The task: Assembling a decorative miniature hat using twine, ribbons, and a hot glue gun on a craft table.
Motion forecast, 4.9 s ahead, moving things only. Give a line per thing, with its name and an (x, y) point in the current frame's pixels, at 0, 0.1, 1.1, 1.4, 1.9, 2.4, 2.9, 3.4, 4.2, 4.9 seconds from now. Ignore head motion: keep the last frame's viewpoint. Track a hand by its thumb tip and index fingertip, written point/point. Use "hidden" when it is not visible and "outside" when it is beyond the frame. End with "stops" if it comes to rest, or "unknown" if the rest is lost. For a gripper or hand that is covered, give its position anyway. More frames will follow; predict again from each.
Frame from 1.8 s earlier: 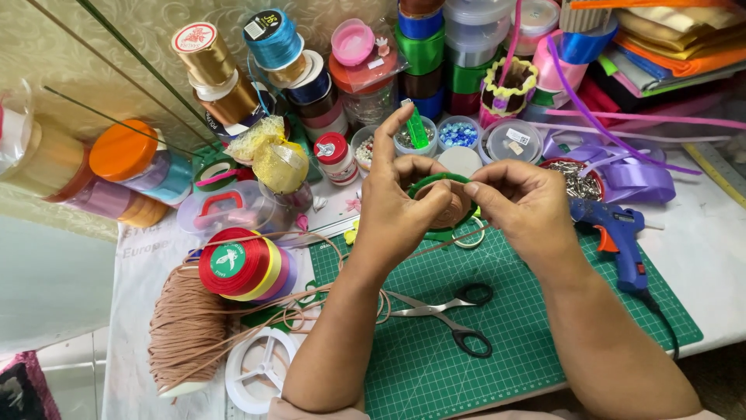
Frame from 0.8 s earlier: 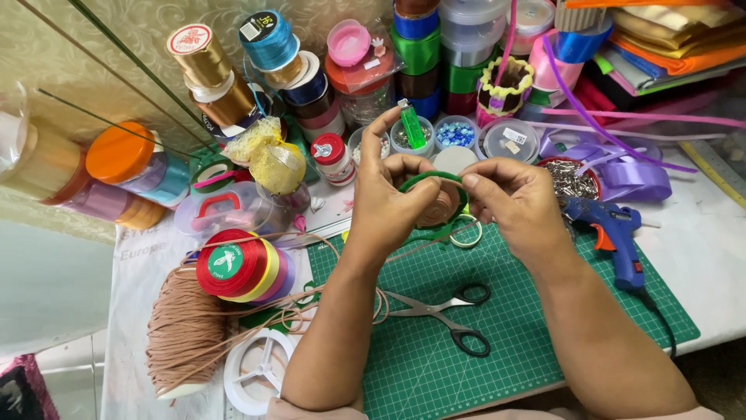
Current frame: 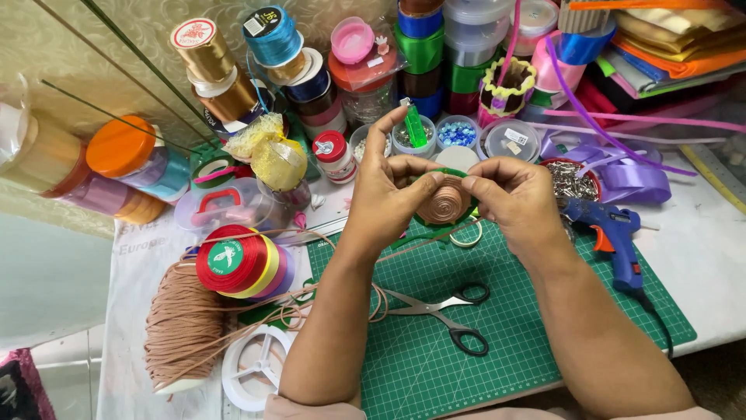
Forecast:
miniature tan twine hat with green brim: (444, 199) (444, 200) (445, 206) (449, 206) (457, 196) (463, 201) (466, 199) (465, 192) (451, 201) (453, 202)
left hand: (441, 177)/(405, 110) (440, 178)/(404, 111) (439, 184)/(410, 111) (442, 187)/(415, 113) (437, 186)/(408, 116) (442, 194)/(416, 118) (449, 185)/(412, 112) (446, 182)/(407, 113) (436, 188)/(405, 110) (442, 184)/(413, 108)
right hand: (467, 180)/(466, 176) (467, 179)/(466, 177) (453, 180)/(453, 177) (455, 180)/(455, 178) (470, 164)/(468, 164) (471, 166)/(462, 170) (468, 167)/(466, 168) (471, 162)/(473, 154) (457, 179)/(453, 162) (459, 183)/(458, 171)

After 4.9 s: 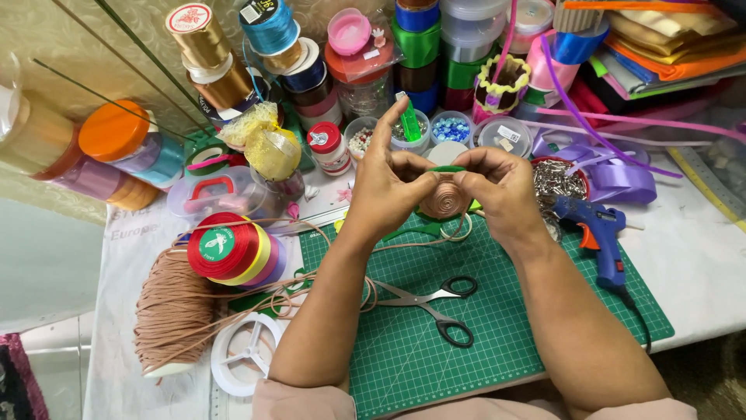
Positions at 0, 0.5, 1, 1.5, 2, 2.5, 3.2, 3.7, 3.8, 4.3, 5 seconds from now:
miniature tan twine hat with green brim: (444, 195) (452, 203) (443, 186) (432, 153) (424, 176) (424, 190) (422, 179) (422, 181) (421, 181) (425, 186) (430, 190)
left hand: (433, 177)/(407, 100) (442, 185)/(421, 104) (426, 166)/(393, 97) (404, 145)/(378, 109) (353, 115)/(361, 111) (426, 169)/(431, 151) (418, 160)/(422, 145) (414, 161)/(430, 143) (412, 161)/(429, 142) (425, 162)/(437, 146) (433, 167)/(440, 136)
right hand: (451, 176)/(450, 164) (450, 181)/(452, 173) (475, 152)/(461, 138) (454, 152)/(449, 144) (440, 163)/(436, 156) (435, 170)/(442, 156) (449, 160)/(450, 152) (451, 164)/(440, 159) (449, 163)/(437, 159) (443, 166)/(433, 165) (447, 167)/(442, 156)

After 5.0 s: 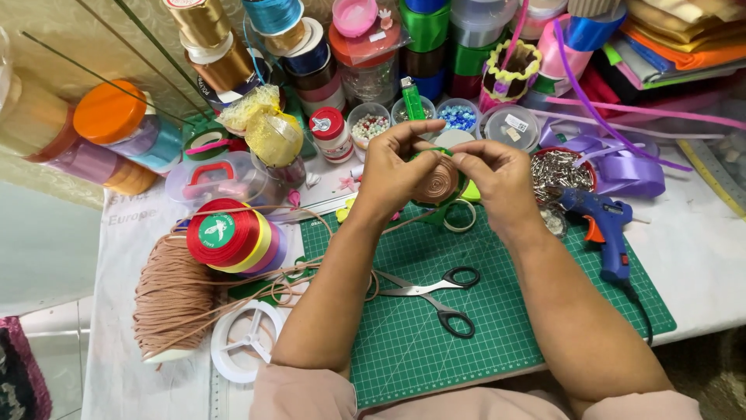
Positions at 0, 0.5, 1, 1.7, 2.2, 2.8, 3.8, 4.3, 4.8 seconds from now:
miniature tan twine hat with green brim: (436, 180) (440, 187) (433, 183) (425, 171) (424, 176) (404, 209) stops
left hand: (440, 156)/(448, 123) (441, 164)/(443, 109) (433, 159)/(416, 102) (425, 148)/(397, 102) (432, 151)/(397, 103) (412, 181)/(419, 152) (468, 151)/(473, 145) (433, 129)/(438, 128) (455, 151)/(456, 145)
right hand: (454, 156)/(449, 145) (450, 164)/(449, 159) (457, 150)/(451, 148) (449, 152)/(451, 143) (445, 153)/(445, 147) (492, 134)/(479, 154) (471, 141)/(463, 167) (449, 158)/(453, 181) (460, 157)/(461, 135)

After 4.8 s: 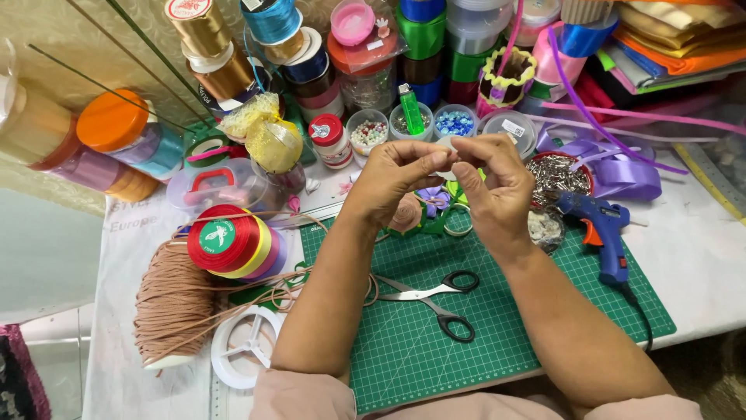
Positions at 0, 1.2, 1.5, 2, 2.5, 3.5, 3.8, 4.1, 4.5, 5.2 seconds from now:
miniature tan twine hat with green brim: (404, 213) (404, 213) (404, 213) (404, 213) (404, 213) (392, 214) (390, 211) (384, 221) (395, 240) (381, 222)
left hand: (451, 155)/(452, 149) (444, 165)/(436, 165) (450, 176)/(442, 174) (443, 169)/(435, 169) (453, 177)/(453, 163) (346, 195)/(328, 173) (369, 198)/(362, 182) (380, 211)/(381, 203) (386, 226)/(390, 220) (360, 216)/(364, 214)
right hand: (456, 161)/(456, 139) (448, 162)/(447, 166) (475, 157)/(468, 161) (448, 166)/(444, 156) (472, 148)/(464, 172) (393, 232)/(388, 176) (382, 229)/(381, 167) (390, 240)/(387, 177) (411, 220)/(403, 216) (468, 189)/(462, 195)

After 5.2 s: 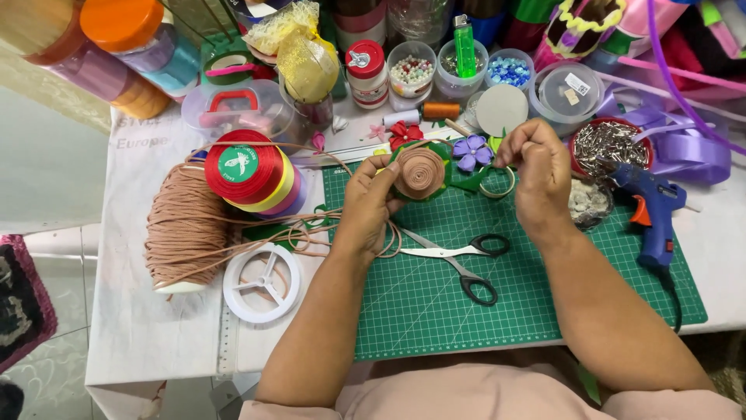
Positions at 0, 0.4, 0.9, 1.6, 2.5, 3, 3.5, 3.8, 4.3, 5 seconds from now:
miniature tan twine hat with green brim: (420, 171) (426, 165) (436, 193) (438, 185) (430, 170) (408, 159) (415, 169) (417, 182) (420, 189) (423, 192)
blue hot glue gun: (656, 205) (656, 205) (656, 205) (656, 205) (710, 193) (502, 133) (493, 173) (493, 178) stops
left hand: (393, 164)/(397, 162) (401, 167)/(403, 148) (422, 176)/(429, 169) (417, 175)/(424, 163) (407, 169)/(409, 156) (388, 160)/(399, 139) (393, 165)/(402, 146) (405, 169)/(419, 180) (409, 174)/(429, 173) (413, 178)/(432, 170)
right hand: (522, 146)/(514, 152) (462, 158)/(464, 130) (460, 160)/(453, 124) (591, 172)/(567, 170) (659, 232)/(663, 234) (498, 157)/(490, 162) (483, 182)/(493, 196) (495, 194)/(501, 187) stops

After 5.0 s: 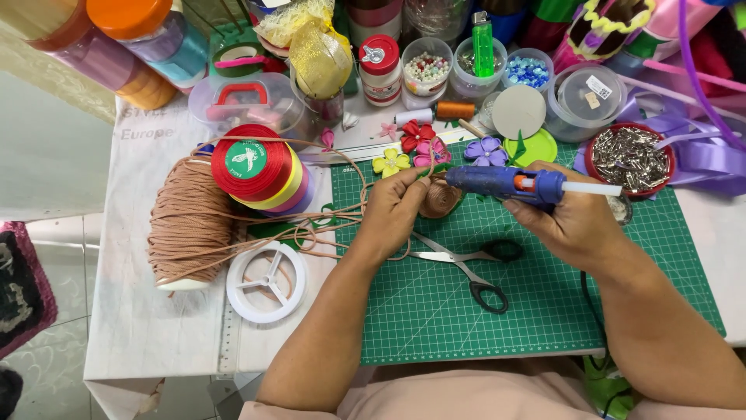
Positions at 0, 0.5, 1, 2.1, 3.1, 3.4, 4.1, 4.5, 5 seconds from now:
miniature tan twine hat with green brim: (438, 195) (438, 195) (438, 194) (437, 189) (430, 182) (427, 179) (422, 176) (419, 174) (417, 171)
blue hot glue gun: (511, 186) (511, 184) (513, 183) (523, 175) (527, 172) (527, 172) (524, 173) (522, 175) (519, 176)
left hand: (427, 179)/(447, 171) (427, 179)/(448, 174) (427, 178)/(448, 177) (422, 174)/(439, 167) (412, 167)/(431, 170) (408, 165)/(428, 160) (403, 164)/(422, 162) (401, 161)/(419, 158) (397, 159)/(417, 153)
right hand: (512, 204)/(520, 190) (512, 203)/(521, 189) (517, 202)/(523, 182) (525, 194)/(532, 180) (528, 191)/(532, 178) (528, 190)/(532, 180) (526, 192)/(533, 181) (525, 194)/(531, 183) (523, 195)/(530, 189)

